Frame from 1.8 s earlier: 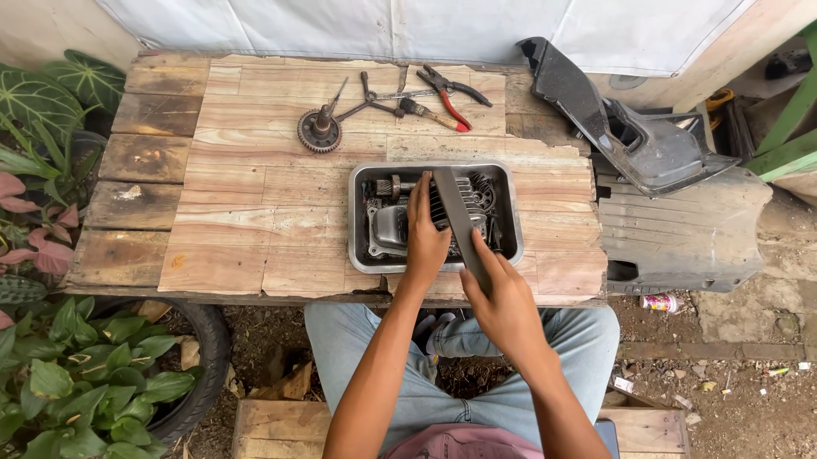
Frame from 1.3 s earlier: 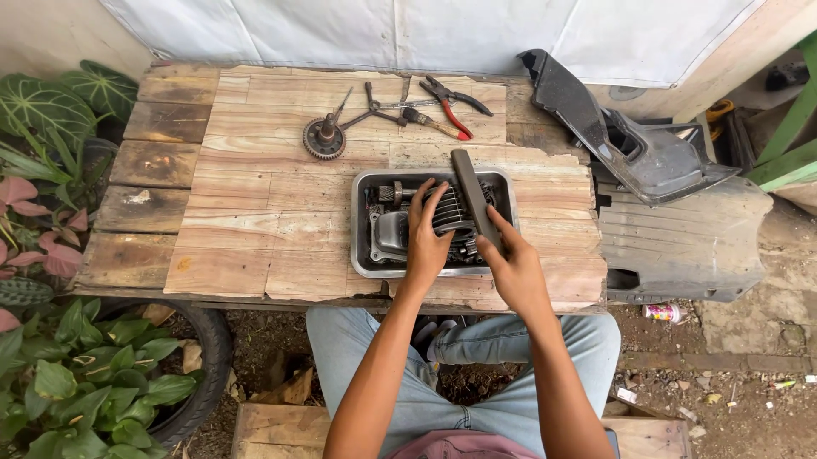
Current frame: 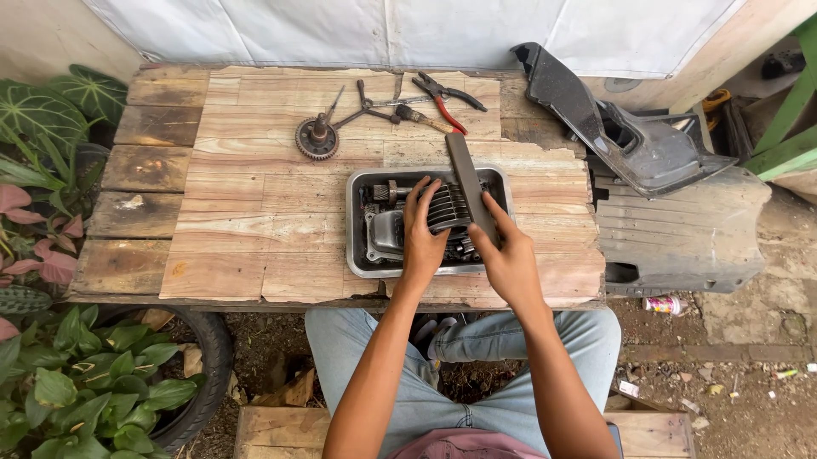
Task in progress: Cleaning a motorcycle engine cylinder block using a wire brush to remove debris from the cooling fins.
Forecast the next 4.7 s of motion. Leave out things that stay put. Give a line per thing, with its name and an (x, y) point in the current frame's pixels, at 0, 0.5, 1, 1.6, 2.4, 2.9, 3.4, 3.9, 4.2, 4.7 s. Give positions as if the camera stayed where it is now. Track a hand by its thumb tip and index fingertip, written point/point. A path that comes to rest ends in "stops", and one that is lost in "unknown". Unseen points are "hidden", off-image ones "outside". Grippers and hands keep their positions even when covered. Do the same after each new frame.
wooden wire brush: (472, 194) (486, 232) (474, 202) (467, 192) (501, 225) (481, 225) stops
right hand: (473, 230)/(484, 196) (486, 274)/(495, 237) (472, 242)/(481, 207) (469, 228)/(477, 194) (507, 261)/(511, 231) (485, 259)/(491, 228) (486, 259)/(494, 228) (482, 259)/(490, 227) (483, 248)/(487, 216) (481, 249)/(486, 219)

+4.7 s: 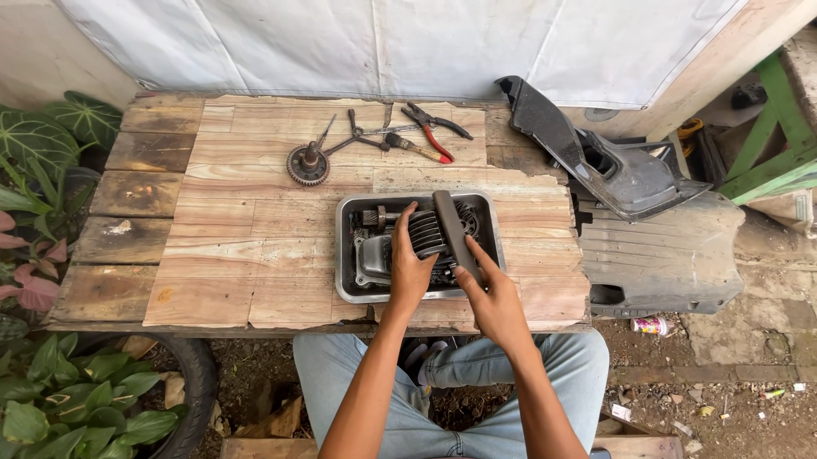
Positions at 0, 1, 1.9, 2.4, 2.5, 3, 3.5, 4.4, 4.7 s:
wooden wire brush: (461, 250) (465, 250) (480, 263) (477, 262) (471, 259) (478, 262) (476, 261) (461, 262) (470, 262)
right hand: (462, 272)/(467, 242) (466, 268)/(471, 239) (484, 272)/(485, 248) (480, 273)/(483, 247) (472, 274)/(477, 247) (480, 275)/(484, 249) (478, 274)/(480, 249) (462, 283)/(468, 251) (468, 283)/(477, 251)

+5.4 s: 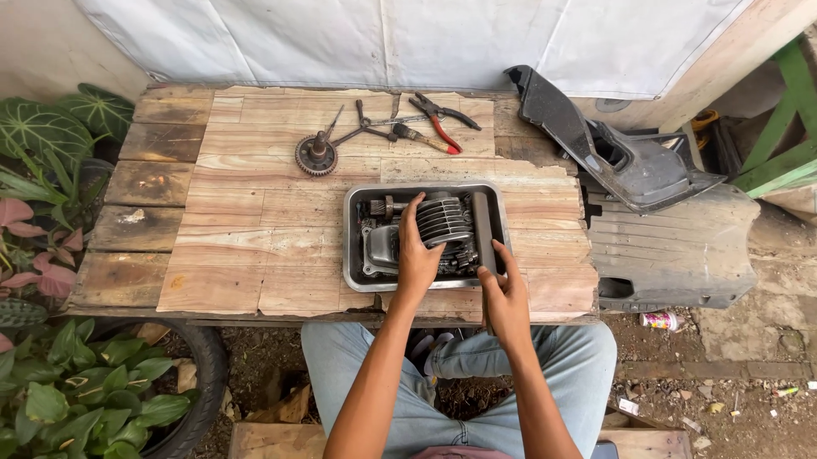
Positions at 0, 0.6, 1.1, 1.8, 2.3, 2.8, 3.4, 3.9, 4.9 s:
wooden wire brush: (486, 256) (475, 251) (486, 254) (471, 229) (475, 229) (466, 229) (481, 233) (467, 229) (465, 231)
right hand: (485, 273)/(493, 247) (471, 272)/(483, 238) (486, 271)/(492, 245) (467, 243)/(470, 216) (469, 242)/(475, 213) (460, 244)/(469, 215) (477, 249)/(484, 221) (466, 251)/(475, 222) (462, 248)/(470, 221)

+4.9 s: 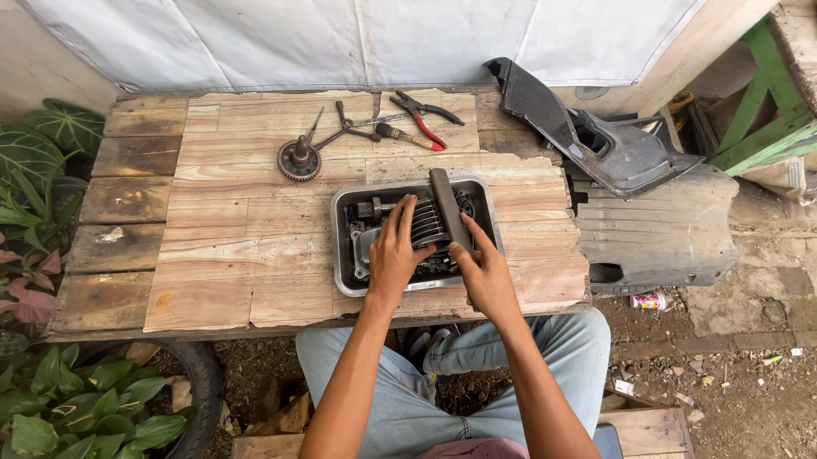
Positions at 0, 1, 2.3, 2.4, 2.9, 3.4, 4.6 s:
wooden wire brush: (456, 228) (466, 228) (455, 229) (464, 227) (475, 227) (484, 217) (464, 221)
right hand: (455, 246)/(461, 218) (464, 245)/(465, 218) (459, 249)/(459, 221) (465, 248)/(465, 220) (472, 240)/(472, 215) (488, 236)/(488, 211) (466, 236)/(469, 209)

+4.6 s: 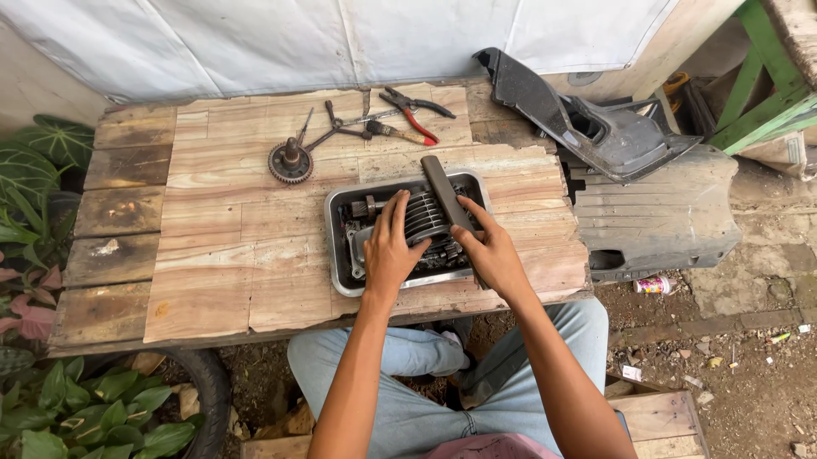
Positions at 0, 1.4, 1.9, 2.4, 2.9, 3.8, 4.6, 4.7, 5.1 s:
wooden wire brush: (456, 214) (468, 222) (469, 225) (480, 218) (483, 216) (478, 208) (480, 213) (476, 213) (471, 208)
left hand: (425, 239)/(407, 191) (426, 257)/(390, 206) (424, 256)/(393, 207) (433, 254)/(395, 208) (435, 257)/(398, 209) (435, 254)/(397, 216) (442, 245)/(401, 211) (442, 243)/(401, 211) (434, 235)/(387, 198)
right hand: (458, 229)/(460, 202) (453, 243)/(462, 233) (455, 241)/(460, 235) (461, 235)/(464, 228) (460, 234)/(468, 229) (464, 235)/(472, 223) (470, 235)/(483, 209) (471, 236)/(484, 208) (465, 236)/(479, 199)

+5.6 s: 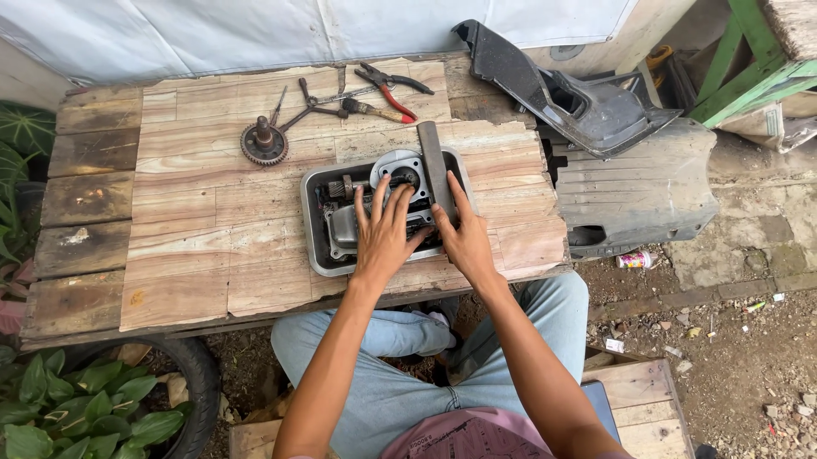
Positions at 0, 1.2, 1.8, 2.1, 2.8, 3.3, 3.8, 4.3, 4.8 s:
wooden wire brush: (439, 182) (449, 201) (442, 187) (438, 193) (441, 200) (435, 182) (430, 166) (471, 211) (449, 207)
right hand: (434, 209)/(444, 173) (446, 222)/(456, 186) (440, 215)/(449, 177) (436, 219)/(445, 180) (439, 226)/(449, 189) (434, 209)/(444, 172) (433, 203)/(443, 170) (463, 245)/(471, 220) (451, 230)/(459, 209)

